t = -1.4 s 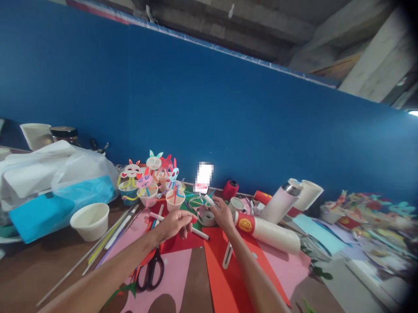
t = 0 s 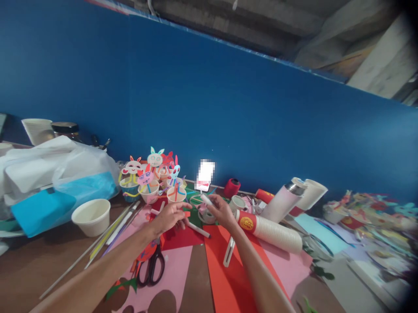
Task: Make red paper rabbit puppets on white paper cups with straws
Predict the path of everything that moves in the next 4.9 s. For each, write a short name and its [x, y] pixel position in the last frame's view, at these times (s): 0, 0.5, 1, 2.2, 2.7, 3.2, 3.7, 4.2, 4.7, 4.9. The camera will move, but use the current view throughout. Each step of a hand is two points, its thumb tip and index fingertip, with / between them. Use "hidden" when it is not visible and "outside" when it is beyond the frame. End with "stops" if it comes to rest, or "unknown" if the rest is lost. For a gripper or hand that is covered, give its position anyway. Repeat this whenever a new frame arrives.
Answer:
white glue stick: [207, 201] [192, 210] stops
right hand: [208, 206]/[207, 198] [194, 215]/[195, 210] [203, 217]/[203, 211] [197, 216]/[197, 227] [196, 217]/[198, 220] stops

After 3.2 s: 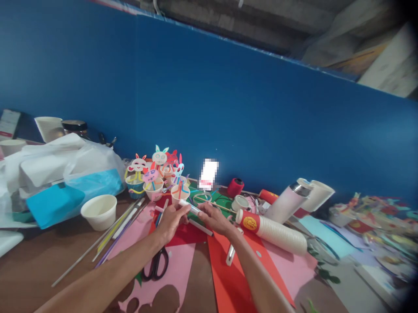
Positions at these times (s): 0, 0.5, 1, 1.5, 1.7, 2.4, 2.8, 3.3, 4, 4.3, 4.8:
white glue stick: [193, 209] [192, 208] [192, 207] [192, 207] [193, 207] [192, 206] [193, 206] [192, 206] [191, 199] [183, 195] [183, 197]
right hand: [199, 214]/[200, 216] [198, 216]/[199, 215] [199, 213]/[199, 217] [199, 212]/[199, 217] [198, 214]/[201, 215] [197, 214]/[199, 211] [198, 211]/[200, 213] [197, 211]/[198, 213] [193, 208]/[189, 208] [193, 208]/[188, 207] [189, 217]/[189, 218]

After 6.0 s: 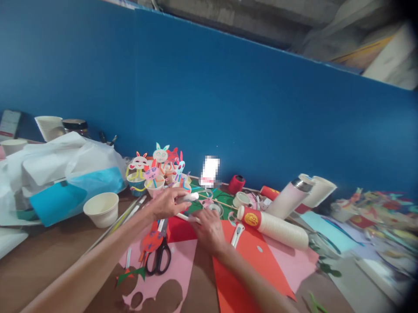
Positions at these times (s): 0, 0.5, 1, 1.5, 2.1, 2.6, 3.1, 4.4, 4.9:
white glue stick: [189, 197] [195, 212] [195, 215] [196, 217] [222, 199] [224, 213] [233, 225] stops
left hand: [189, 203]/[189, 203] [193, 217]/[192, 214] [193, 219]/[191, 217] [195, 221]/[190, 221] [190, 200]/[198, 202] [192, 201]/[198, 192] [195, 213]/[203, 198] [189, 197]/[192, 197] [188, 195]/[192, 196]
right hand: [192, 220]/[192, 216] [208, 217]/[206, 210] [206, 219]/[203, 212] [203, 221]/[200, 215] [229, 198]/[227, 196] [235, 206]/[230, 206] [216, 205]/[212, 204] [178, 234]/[174, 239] [162, 239]/[160, 242]

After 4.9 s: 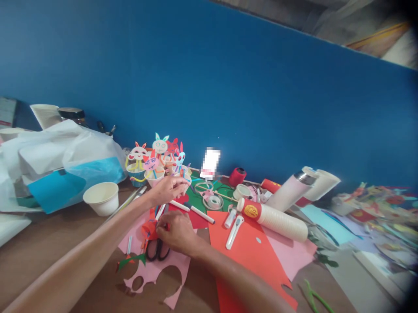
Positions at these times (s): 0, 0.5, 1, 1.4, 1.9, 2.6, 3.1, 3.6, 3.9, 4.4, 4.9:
red paper rabbit head cutout: [150, 230] [149, 229] [210, 205] [203, 208] [204, 206] [204, 206] [202, 207] [202, 210] [202, 210] stops
left hand: [187, 186]/[191, 187] [187, 183]/[190, 184] [193, 190]/[196, 192] [201, 200]/[203, 209] [203, 206]/[207, 201] [200, 204]/[202, 201] [201, 201]/[199, 201] [202, 202]/[200, 202] [203, 203]/[198, 203] [203, 204]/[204, 202] [202, 204]/[203, 205]
right hand: [162, 228]/[159, 230] [162, 227]/[158, 230] [215, 205]/[214, 209] [209, 208]/[207, 211] [208, 202]/[206, 206] [214, 198]/[211, 200] [211, 200]/[208, 200] stops

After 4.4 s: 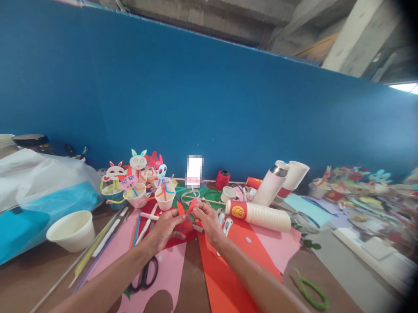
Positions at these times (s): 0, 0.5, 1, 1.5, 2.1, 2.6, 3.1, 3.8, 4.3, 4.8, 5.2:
left hand: [187, 216]/[189, 213] [186, 216]/[188, 217] [187, 216]/[190, 219] [186, 212]/[187, 216] [188, 215]/[188, 217] [189, 215]/[188, 217] [189, 216]/[187, 219] stops
right hand: [195, 209]/[194, 211] [196, 212]/[194, 213] [193, 214]/[190, 212] [196, 209]/[192, 215] [195, 209]/[194, 215] [195, 209]/[194, 212] [193, 212]/[195, 215] [192, 212]/[194, 216] [190, 214]/[190, 215] [190, 215]/[192, 220] [190, 215]/[193, 221]

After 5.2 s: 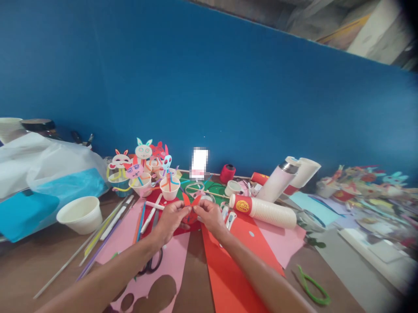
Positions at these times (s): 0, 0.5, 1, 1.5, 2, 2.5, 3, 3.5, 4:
red paper rabbit head cutout: [191, 215] [190, 217] [190, 215] [188, 215] [190, 213] [191, 214] [187, 216] [185, 216] [184, 221]
left hand: [194, 208]/[190, 212] [193, 208]/[193, 210] [193, 207]/[193, 206] [192, 206]/[192, 207] [191, 207]/[190, 209] [192, 207]/[190, 211] [190, 209]/[191, 212] [186, 213]/[189, 204] [189, 209]/[193, 209]
right hand: [195, 207]/[198, 212] [194, 208]/[197, 213] [195, 207]/[196, 212] [195, 207]/[194, 209] [196, 205]/[195, 210] [198, 204]/[196, 209] [201, 202]/[199, 206] [203, 201]/[199, 206] [200, 203]/[199, 209]

